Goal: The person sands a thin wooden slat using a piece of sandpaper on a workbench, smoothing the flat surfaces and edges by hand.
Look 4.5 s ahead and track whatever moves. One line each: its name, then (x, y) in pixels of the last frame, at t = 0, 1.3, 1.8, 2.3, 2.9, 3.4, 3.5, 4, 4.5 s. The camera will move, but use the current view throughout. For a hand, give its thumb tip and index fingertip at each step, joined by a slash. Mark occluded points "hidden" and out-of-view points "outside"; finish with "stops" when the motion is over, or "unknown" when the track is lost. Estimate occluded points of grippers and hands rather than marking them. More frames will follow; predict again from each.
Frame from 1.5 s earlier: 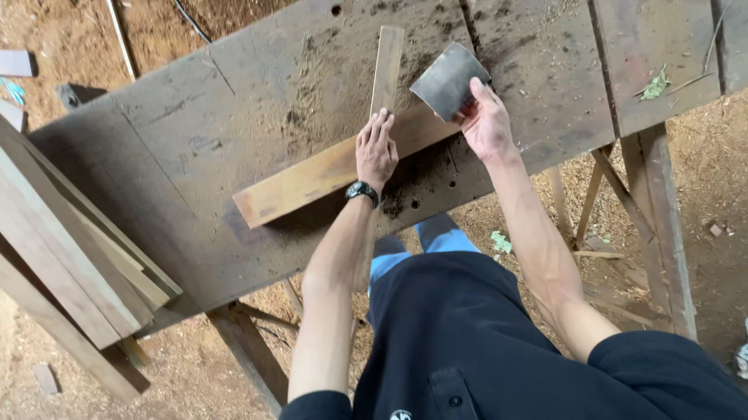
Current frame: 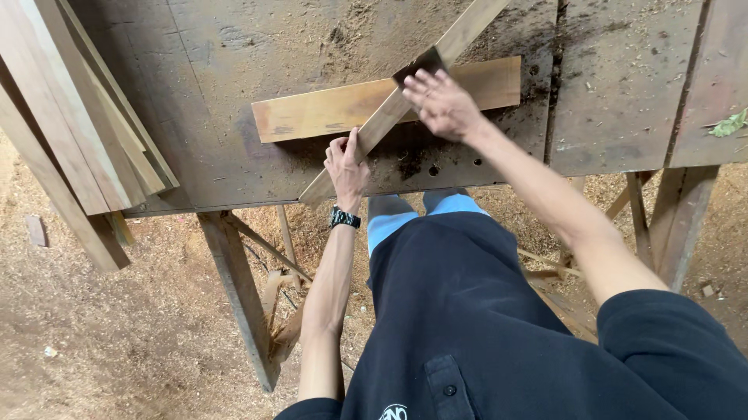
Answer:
thin wooden slat: (403, 98) (386, 93) (378, 97) (382, 96) (385, 101) (399, 95) (403, 91) (421, 82) (432, 77)
dark piece of sandpaper: (422, 73) (463, 40) (469, 45) (457, 51) (460, 58) (477, 51) (449, 74) (482, 47) (497, 39)
left hand: (358, 162)/(353, 127) (352, 141)/(346, 107) (347, 141)/(342, 109) (348, 143)/(341, 111) (353, 146)/(347, 113) (358, 145)/(353, 113) (360, 146)/(355, 111) (367, 145)/(364, 112) (378, 142)/(374, 109)
right hand: (424, 106)/(409, 89) (435, 56)/(445, 29) (440, 43)/(459, 22) (429, 56)/(451, 37) (437, 60)/(459, 43) (444, 59)/(466, 42) (424, 79)/(446, 60) (457, 48)/(482, 28) (467, 53)/(486, 27)

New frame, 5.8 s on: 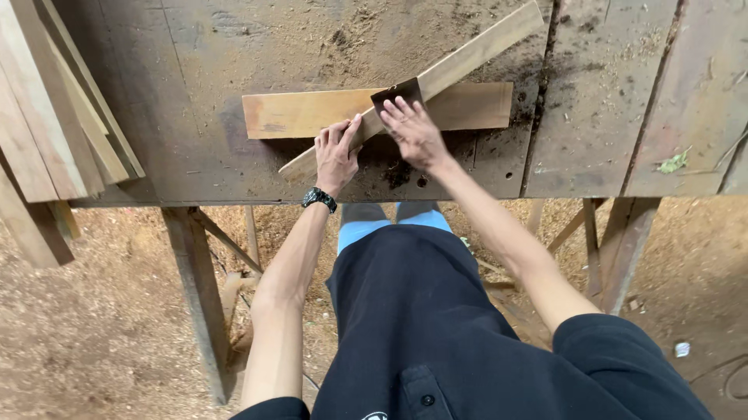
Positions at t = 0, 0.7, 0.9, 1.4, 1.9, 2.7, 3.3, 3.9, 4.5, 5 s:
dark piece of sandpaper: (399, 102) (479, 24) (456, 51) (498, 27) (512, 26) (398, 102) (409, 101) (435, 97) (468, 60) (395, 95)
right hand: (400, 125)/(385, 113) (466, 34)/(462, 47) (445, 62)/(441, 77) (480, 39)/(476, 42) (488, 45)/(485, 34) (398, 128)/(385, 111) (416, 120)/(404, 101) (452, 141)/(430, 136) (463, 82)/(448, 63) (405, 123)/(387, 113)

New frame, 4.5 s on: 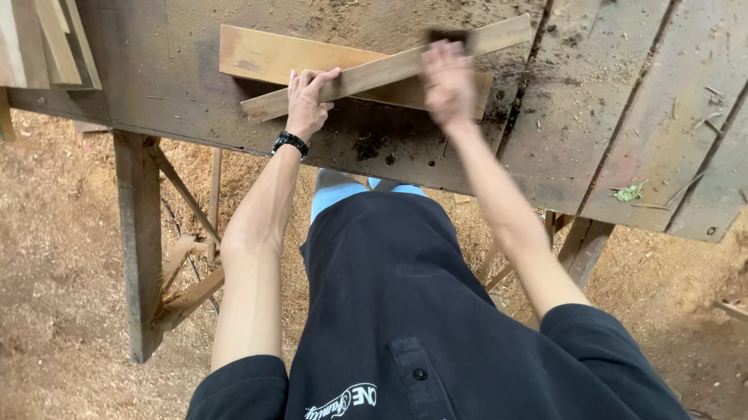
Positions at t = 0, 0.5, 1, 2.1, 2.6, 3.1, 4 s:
thin wooden slat: (389, 69) (382, 69) (376, 71) (365, 76) stops
dark piece of sandpaper: (448, 47) (373, 66) (363, 72) (350, 76) (357, 58) (327, 64) (432, 49)
left hand: (329, 106)/(339, 71) (315, 103)/(333, 69) (313, 103)/(328, 68) (306, 112)/(289, 62) (315, 113)/(293, 62) (311, 111)/(296, 61) (309, 108)/(309, 76)
right hand: (439, 67)/(429, 46) (377, 97)/(361, 83) (366, 100)/(350, 81) (351, 106)/(336, 90) (359, 82)/(345, 71) (324, 80)/(320, 74) (414, 63)/(412, 64)

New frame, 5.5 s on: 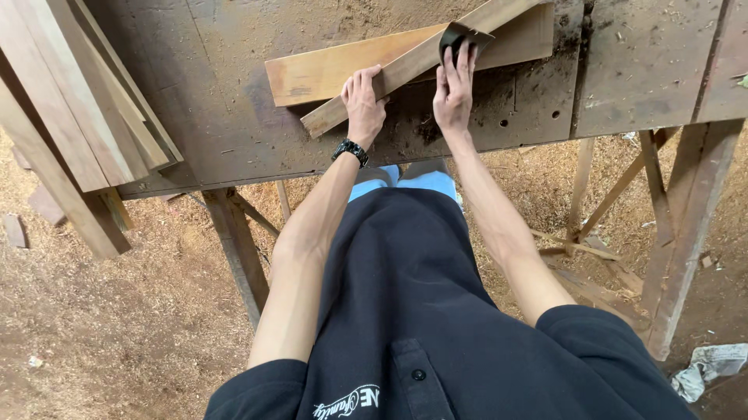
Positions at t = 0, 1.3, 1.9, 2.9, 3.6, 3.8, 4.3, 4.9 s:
thin wooden slat: (422, 57) (426, 32) (393, 46) (426, 20) (398, 76) (398, 70) (392, 72) (384, 51)
dark piece of sandpaper: (464, 43) outside (516, 29) (476, 102) (432, 45) (418, 42) (410, 40) (404, 4)
left hand: (379, 103)/(378, 69) (344, 68)/(359, 37) (400, 50)/(353, 68) outside (397, 90)/(389, 47) (402, 91)/(386, 57) (374, 134)/(352, 105) (380, 91)/(361, 61)
right hand: (438, 73)/(443, 48) outside (514, 69)/(516, 34) (478, 111)/(478, 100) (435, 75)/(415, 56) (422, 74)/(402, 57) (418, 76)/(395, 55) (407, 43)/(391, 25)

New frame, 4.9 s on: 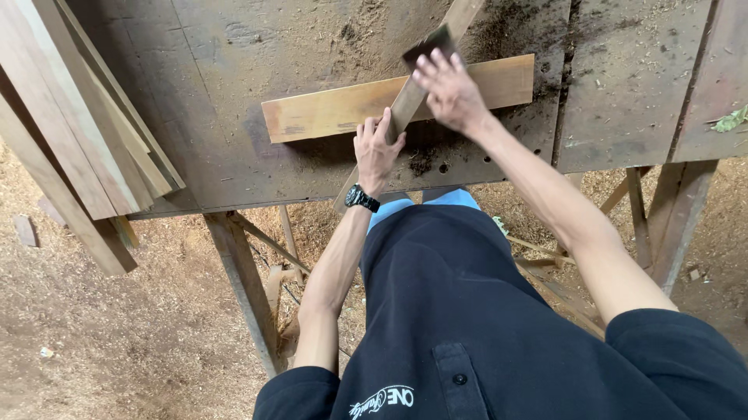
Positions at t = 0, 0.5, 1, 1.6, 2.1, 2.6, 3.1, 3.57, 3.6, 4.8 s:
thin wooden slat: (409, 99) (409, 98) (408, 100) (412, 88) (415, 83) (421, 82) (421, 76) (421, 70) (420, 71) (416, 82)
dark piece of sandpaper: (430, 52) (440, 17) outside outside outside outside outside (425, 27) (437, 7) outside
right hand: (431, 89)/(416, 71) (435, 52)/(425, 40) (448, 29)/(435, 23) outside outside (462, 19)/(450, 5) (459, 15)/(443, 11) (432, 29)/(418, 42) (435, 19)/(420, 34) outside

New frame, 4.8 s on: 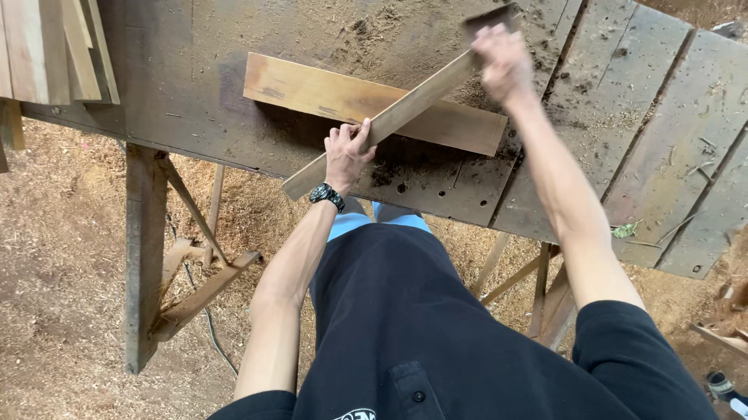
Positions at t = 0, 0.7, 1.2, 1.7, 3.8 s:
dark piece of sandpaper: (491, 26) (494, 16) (498, 9) (489, 28) (481, 42)
left hand: (372, 150)/(368, 120) (368, 148)/(363, 118) (367, 148)/(361, 118) (364, 148)/(359, 117) (348, 151)/(344, 121)
right hand: (486, 42)/(475, 47) (486, 20)/(480, 28) (488, 20)/(472, 20) (479, 32)/(480, 44) (473, 60)/(477, 48)

